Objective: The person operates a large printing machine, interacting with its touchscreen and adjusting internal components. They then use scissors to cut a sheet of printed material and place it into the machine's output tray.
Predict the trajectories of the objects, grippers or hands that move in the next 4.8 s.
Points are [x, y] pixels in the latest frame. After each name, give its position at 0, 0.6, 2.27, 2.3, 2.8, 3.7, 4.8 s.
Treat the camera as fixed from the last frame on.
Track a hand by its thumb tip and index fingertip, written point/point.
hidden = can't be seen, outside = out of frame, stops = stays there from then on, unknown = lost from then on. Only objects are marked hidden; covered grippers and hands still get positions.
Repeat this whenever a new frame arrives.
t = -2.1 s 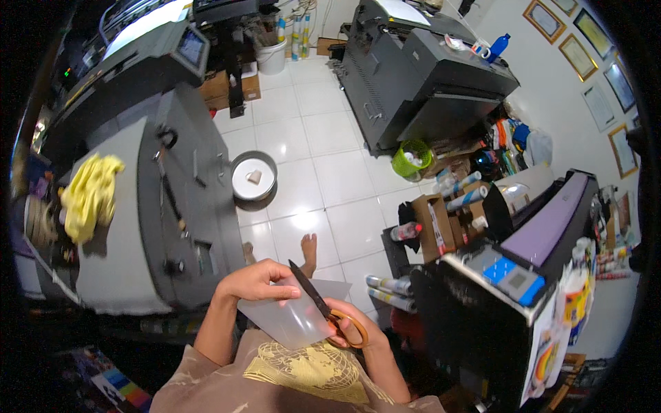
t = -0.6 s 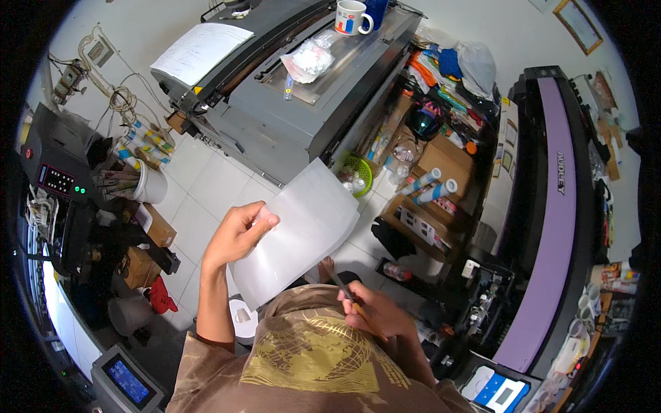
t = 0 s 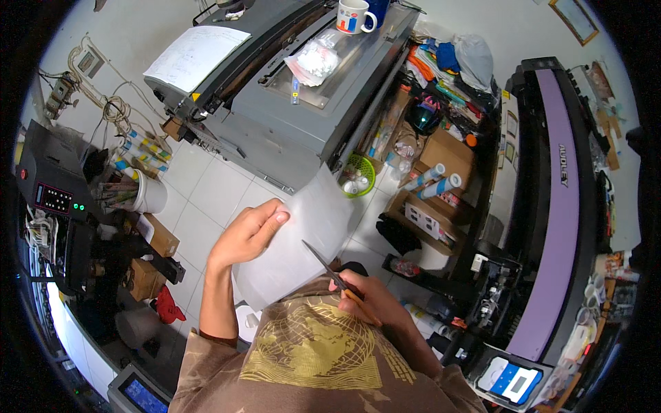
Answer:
orange-handled scissors: [343, 287] [346, 287] [340, 262] [340, 262] [388, 238] [364, 176] [370, 292]
translucent film sheet: [296, 240] [295, 256] [296, 288] [297, 287] [370, 238] [358, 167] hidden
left hand: [285, 215]/[281, 225] [296, 237]/[300, 214] [315, 266]/[308, 256] [318, 264]/[313, 253] [326, 150]/[324, 126] [308, 146]/[291, 124] [360, 141]/[358, 126]
right hand: [333, 307]/[336, 287] [347, 298]/[334, 289] [325, 275]/[331, 258] [326, 274]/[332, 257] [376, 238]/[386, 231] [359, 174]/[366, 177] [364, 285]/[366, 290]

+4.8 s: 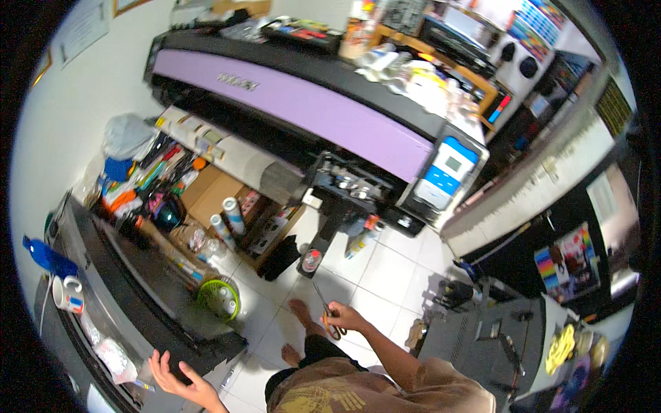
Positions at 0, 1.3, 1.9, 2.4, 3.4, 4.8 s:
orange-handled scissors: [329, 314] [529, 340] [545, 372] [563, 365] [526, 368] [540, 349]
left hand: [180, 360]/[167, 354] [493, 269]/[496, 266] [498, 228]/[497, 229] [525, 242]/[523, 245] [470, 281]/[467, 279] [495, 294]/[491, 291]
right hand: [322, 321]/[328, 316] [534, 328]/[538, 330] [556, 352]/[556, 369] [569, 348]/[569, 359] [535, 361]/[531, 374] [548, 344]/[548, 350]

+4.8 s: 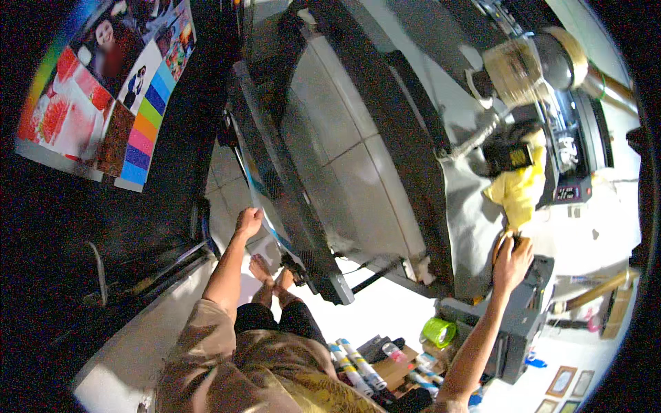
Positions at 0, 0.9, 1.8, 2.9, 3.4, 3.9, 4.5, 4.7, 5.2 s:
orange-handled scissors: [508, 243] [505, 257] stops
colorful printed film roll: [262, 201] [278, 198] [282, 208] [271, 210] [271, 210] [267, 212] stops
left hand: [262, 211]/[257, 216] [274, 198]/[271, 212] [241, 167]/[251, 166] [237, 175]/[243, 173] [250, 175]/[256, 175] [250, 170]/[254, 177] [243, 165]/[241, 170] [242, 162]/[242, 165] [230, 129]/[232, 131]
right hand: [511, 237]/[521, 240] [332, 312]/[322, 303] [311, 276]/[306, 272] [296, 277]/[294, 272] [310, 267]/[299, 259] [304, 263]/[291, 257] [303, 262]/[289, 254] [304, 268]/[292, 264] [305, 280]/[296, 279]

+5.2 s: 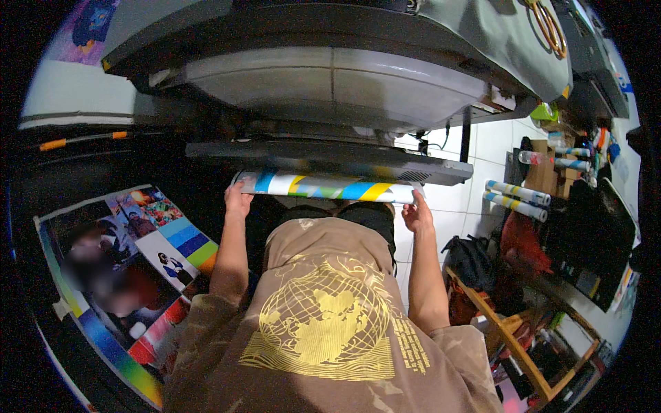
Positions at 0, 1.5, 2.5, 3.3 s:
colorful printed film roll: [328, 188] [324, 205] [324, 199] [325, 193]
left hand: [239, 179]/[243, 176] [221, 202]/[225, 206] [234, 193]/[235, 201] [233, 181]/[237, 187]
right hand: [413, 190]/[408, 196] [427, 215]/[421, 223] [421, 201]/[414, 206] [419, 195]/[409, 202]

